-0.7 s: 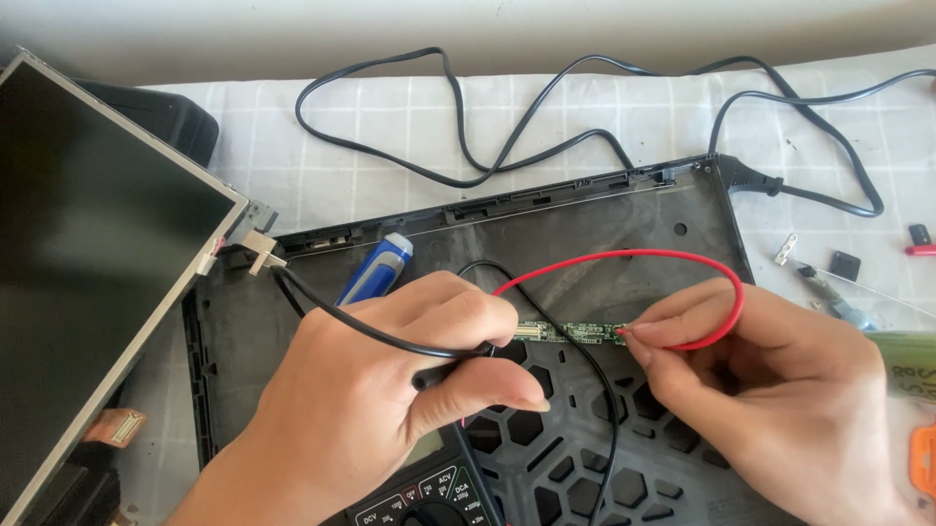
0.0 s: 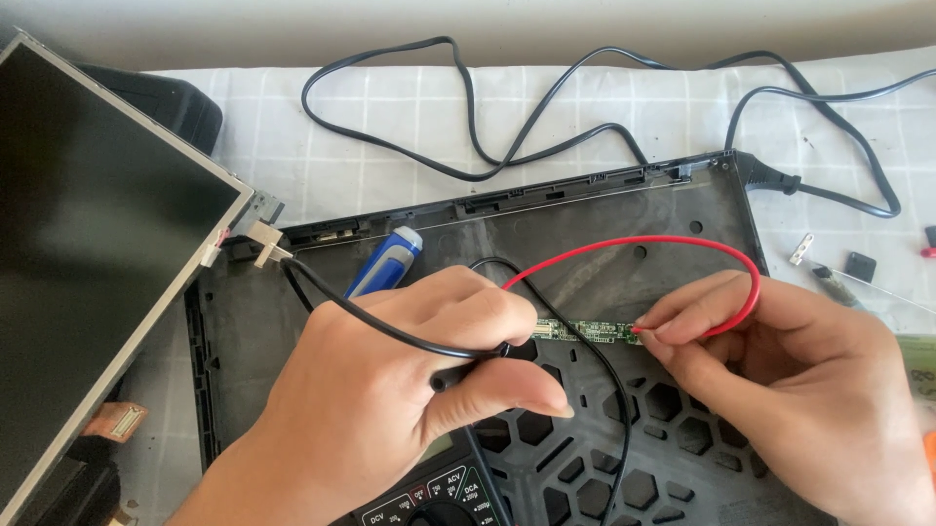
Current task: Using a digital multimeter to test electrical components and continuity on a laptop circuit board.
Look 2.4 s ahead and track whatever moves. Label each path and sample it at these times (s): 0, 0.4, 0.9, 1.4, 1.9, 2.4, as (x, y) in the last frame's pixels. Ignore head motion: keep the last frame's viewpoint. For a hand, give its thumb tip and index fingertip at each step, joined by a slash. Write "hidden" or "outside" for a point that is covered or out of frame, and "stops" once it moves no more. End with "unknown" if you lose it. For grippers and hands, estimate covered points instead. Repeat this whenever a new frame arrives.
red multimeter test lead: (702, 243) (704, 251) (691, 225) (692, 219) (693, 220) (684, 219)
right hand: (659, 345)/(671, 353) (659, 343)/(665, 357) (661, 332)/(660, 318) (660, 325)/(664, 313) (658, 325)/(662, 309) (651, 319)/(654, 309)

